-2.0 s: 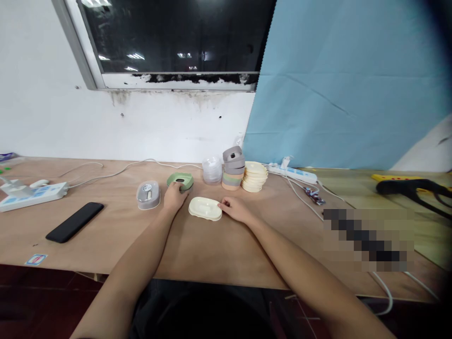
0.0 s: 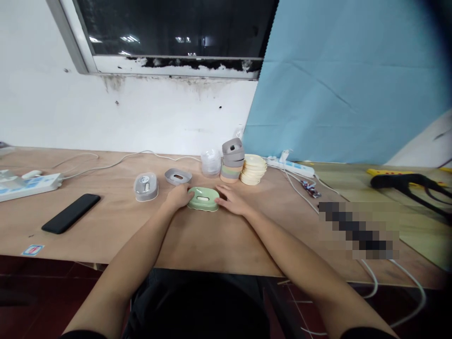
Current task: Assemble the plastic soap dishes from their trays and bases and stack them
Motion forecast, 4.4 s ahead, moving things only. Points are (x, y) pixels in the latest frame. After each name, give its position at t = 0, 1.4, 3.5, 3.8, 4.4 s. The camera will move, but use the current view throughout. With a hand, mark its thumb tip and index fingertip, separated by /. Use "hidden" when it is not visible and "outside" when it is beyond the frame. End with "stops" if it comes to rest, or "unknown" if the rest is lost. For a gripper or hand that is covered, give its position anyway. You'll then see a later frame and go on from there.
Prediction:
green soap dish base: (203, 198) (205, 199) hidden (150, 169) (148, 168)
clear plastic lid: hidden (207, 184) hidden (149, 165) (147, 164)
left hand: (192, 193)/(192, 192) (196, 181)/(192, 174) unknown
right hand: (214, 198)/(213, 187) (219, 182)/(222, 193) (217, 187)/(222, 195) stops

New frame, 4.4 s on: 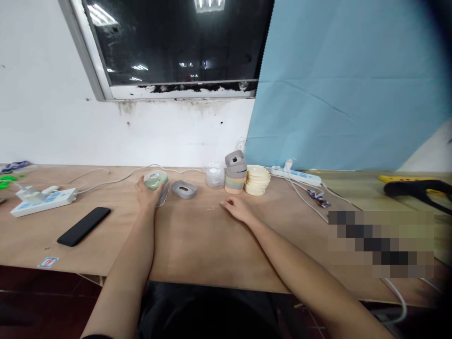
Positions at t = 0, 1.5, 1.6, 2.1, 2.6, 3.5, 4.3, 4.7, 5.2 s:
cream soap dish tray: (258, 171) (258, 171) (258, 171) (258, 171) (258, 173) (265, 163) (208, 193) (209, 207) (205, 213)
left hand: (162, 184)/(142, 176) (164, 185)/(145, 178) (165, 186)/(143, 177) (186, 188)/(183, 182) (197, 203)/(192, 191) (198, 205)/(195, 192) (200, 197)/(196, 195) (202, 208)/(193, 205) (189, 195)/(187, 190)
right hand: (222, 201)/(226, 207) (221, 202)/(226, 207) (221, 202)/(226, 207) (232, 191)/(233, 197) (261, 181)/(268, 176) (265, 179)/(266, 176) (227, 194)/(224, 195) (221, 200)/(225, 207) (219, 202)/(220, 205)

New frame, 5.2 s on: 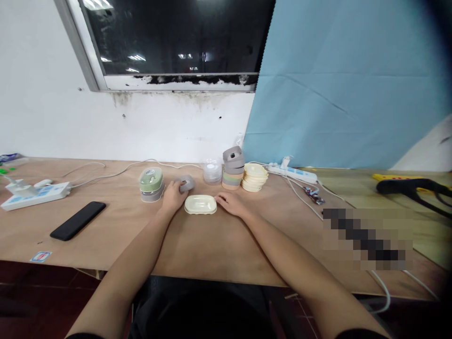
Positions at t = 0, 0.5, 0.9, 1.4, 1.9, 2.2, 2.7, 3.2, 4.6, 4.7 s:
grey soap dish base: (185, 185) (206, 187) (204, 195) (201, 201) (201, 202) stops
clear plastic lid: hidden hidden hidden hidden hidden (212, 168) (211, 168) (204, 164) (198, 197) (198, 197)
left hand: (186, 191)/(184, 185) (193, 185)/(187, 174) (190, 189)/(191, 187) (188, 193)/(188, 194) (189, 198)/(188, 199) (190, 200)/(187, 198) (187, 197)/(185, 199) (189, 193)/(183, 194) (186, 190)/(185, 190) (186, 191)/(186, 192)
right hand: (216, 197)/(217, 201) (214, 200)/(219, 178) (219, 198)/(219, 198) (216, 196)/(212, 189) (212, 206)/(213, 198) (211, 206)/(215, 198) (210, 173)/(209, 169) (212, 184)/(210, 182) (209, 196)/(216, 204) (208, 197)/(216, 204)

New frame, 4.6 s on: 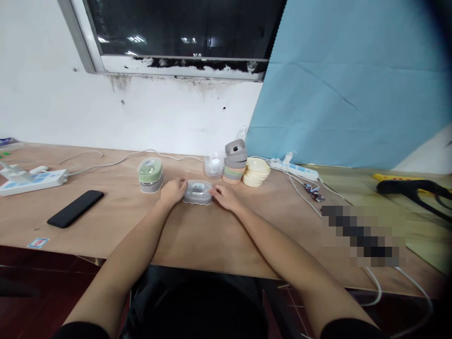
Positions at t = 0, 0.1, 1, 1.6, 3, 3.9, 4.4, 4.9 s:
grey soap dish base: (198, 195) (198, 194) (198, 192) (180, 180) (162, 181) stops
clear plastic lid: (198, 189) (198, 189) (198, 186) (179, 176) (162, 176) stops
cream soap dish tray: (258, 166) (258, 166) (258, 166) (258, 166) (267, 158) (198, 183) (208, 199) (208, 201)
left hand: (186, 182)/(186, 182) (186, 183)/(186, 185) (194, 185)/(195, 181) (187, 186)/(183, 176) (185, 185)/(177, 172) (192, 179)/(190, 169) (197, 192)/(195, 185) (198, 197)/(197, 191)
right hand: (210, 189)/(216, 197) (209, 190)/(216, 197) (211, 189)/(214, 194) (210, 193)/(212, 195) (267, 170)/(268, 171) (210, 199)/(207, 194) (235, 175)/(237, 169) (238, 155)/(239, 149)

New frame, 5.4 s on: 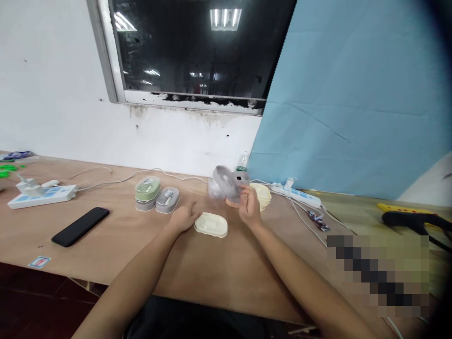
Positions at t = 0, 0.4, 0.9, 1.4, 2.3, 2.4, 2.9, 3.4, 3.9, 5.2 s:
grey soap dish base: (227, 183) (217, 205) (212, 208) (212, 215) (210, 222) (210, 223) (206, 219) (209, 220) stops
clear plastic lid: hidden hidden hidden hidden (218, 184) (218, 184) (216, 186) (215, 187) (213, 211) (212, 215)
left hand: (200, 212)/(196, 203) (200, 212)/(202, 204) (201, 205)/(198, 201) (201, 208)/(199, 201) (197, 212)/(198, 217) (196, 212)/(196, 217) (194, 209)/(193, 215) (197, 211)/(196, 215) (196, 200)/(200, 203) (204, 214)/(206, 204)
right hand: (243, 196)/(240, 194) (238, 207)/(231, 207) (232, 209)/(229, 201) (225, 212)/(222, 209) (220, 217)/(223, 222) (219, 215)/(221, 220) (216, 192)/(217, 184) (214, 186)/(218, 185) (230, 204)/(228, 213) (222, 206)/(221, 212)

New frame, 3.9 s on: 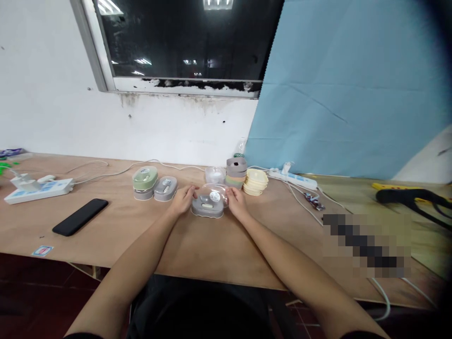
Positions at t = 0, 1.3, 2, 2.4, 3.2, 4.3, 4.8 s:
grey soap dish base: (208, 206) (210, 208) (183, 181) (171, 182) (169, 181) (165, 182) (165, 182)
clear plastic lid: (210, 196) (211, 200) (183, 176) (171, 176) (169, 175) (165, 176) (165, 176)
cream soap dish tray: (257, 176) (257, 176) (257, 176) (257, 176) (257, 177) (200, 191) (210, 203)
left hand: (194, 187)/(198, 190) (203, 201)/(204, 191) (187, 191)/(178, 173) (176, 188)/(165, 174) (181, 186)/(174, 174) (195, 193)/(188, 175) (201, 198)/(201, 192)
right hand: (227, 189)/(226, 198) (220, 192)/(220, 199) (221, 194)/(222, 198) (220, 195)/(221, 198) (257, 184)/(259, 181) (217, 204)/(214, 201) (242, 176)/(245, 166)

